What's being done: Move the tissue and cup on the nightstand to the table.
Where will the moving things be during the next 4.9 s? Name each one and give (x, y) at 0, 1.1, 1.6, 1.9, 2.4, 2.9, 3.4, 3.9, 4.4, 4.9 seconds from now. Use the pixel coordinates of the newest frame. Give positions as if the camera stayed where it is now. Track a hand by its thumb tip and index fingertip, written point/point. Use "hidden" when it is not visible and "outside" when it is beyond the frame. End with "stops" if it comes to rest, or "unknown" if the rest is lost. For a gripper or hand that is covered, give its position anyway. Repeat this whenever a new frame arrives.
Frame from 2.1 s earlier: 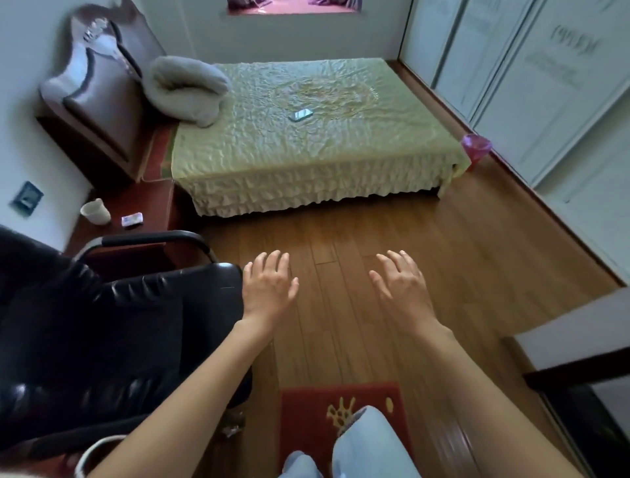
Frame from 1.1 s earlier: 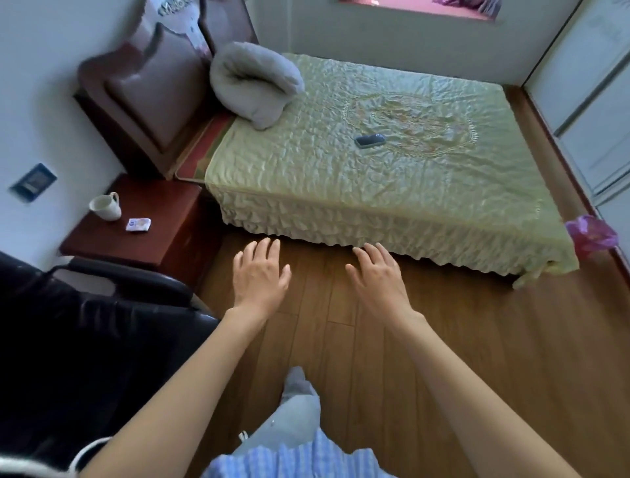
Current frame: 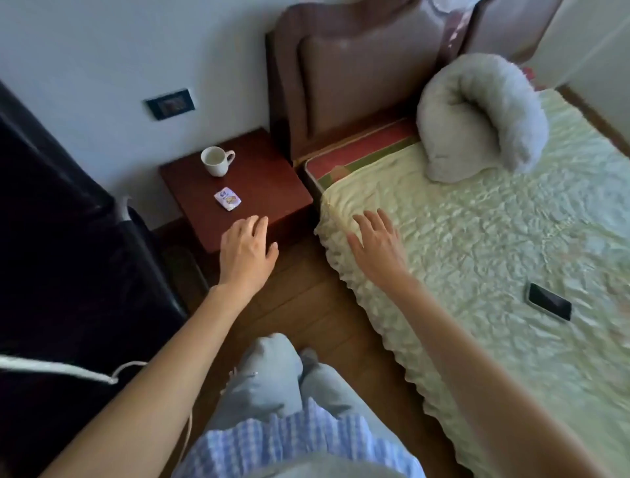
small purple tissue pack: (227, 199) (227, 199) (227, 199) (227, 199) (231, 198) (227, 194) (217, 183) (222, 201) (271, 351) outside
white ceramic mug: (216, 162) (216, 162) (216, 162) (216, 162) (216, 162) (214, 161) (233, 148) (242, 149) (268, 261) (215, 421)
left hand: (273, 245)/(262, 221) (223, 164)/(206, 158) (236, 197)/(216, 190) (241, 200)/(221, 192) (236, 201)/(218, 194) (228, 196)/(224, 191) (220, 182)/(209, 179) (226, 195)/(209, 196) (276, 343)/(256, 354) outside
right hand: (351, 233)/(358, 216) (265, 126)/(264, 128) (259, 159)/(254, 152) (250, 159)/(242, 144) (235, 157)/(228, 143) (227, 161)/(232, 160) (235, 143)/(238, 143) (242, 143)/(243, 140) (261, 252)/(258, 251) (200, 432)/(196, 422)

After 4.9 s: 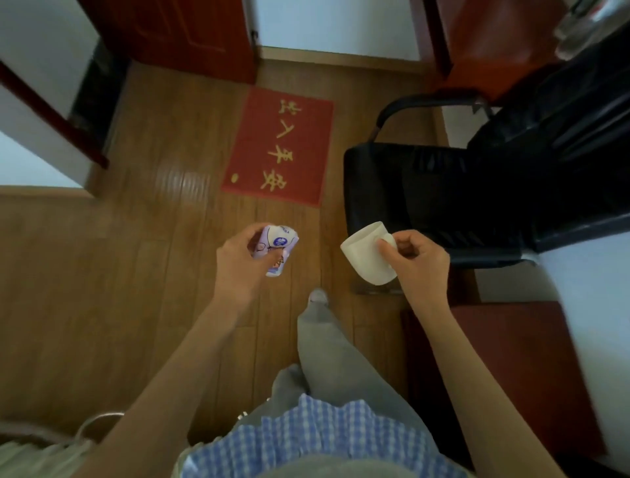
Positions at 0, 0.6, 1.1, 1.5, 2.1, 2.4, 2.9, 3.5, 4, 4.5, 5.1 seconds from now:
small purple tissue pack: (276, 246) (277, 85) outside outside outside outside outside outside outside stops
white ceramic mug: (371, 253) (360, 99) (331, 2) outside outside outside outside outside outside outside outside
left hand: (284, 253)/(280, 233) (278, 87)/(274, 65) outside outside outside outside outside outside outside outside outside
right hand: (381, 242)/(386, 242) (368, 89)/(370, 91) outside outside outside outside outside outside outside outside outside

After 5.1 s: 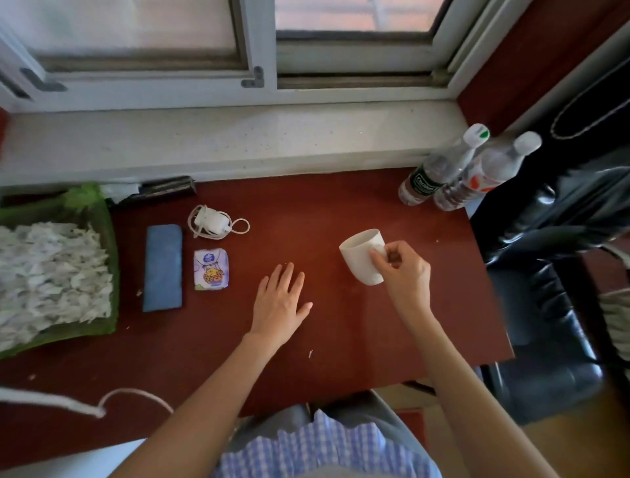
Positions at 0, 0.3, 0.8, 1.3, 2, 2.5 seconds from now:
white ceramic mug: (364, 256) (378, 226) (386, 217) (400, 234) (385, 189) (384, 188)
right hand: (375, 252)/(381, 261) (390, 226)/(393, 236) (397, 228)/(401, 236) (397, 260)/(403, 268) (383, 214)/(389, 221) (384, 212)/(389, 218)

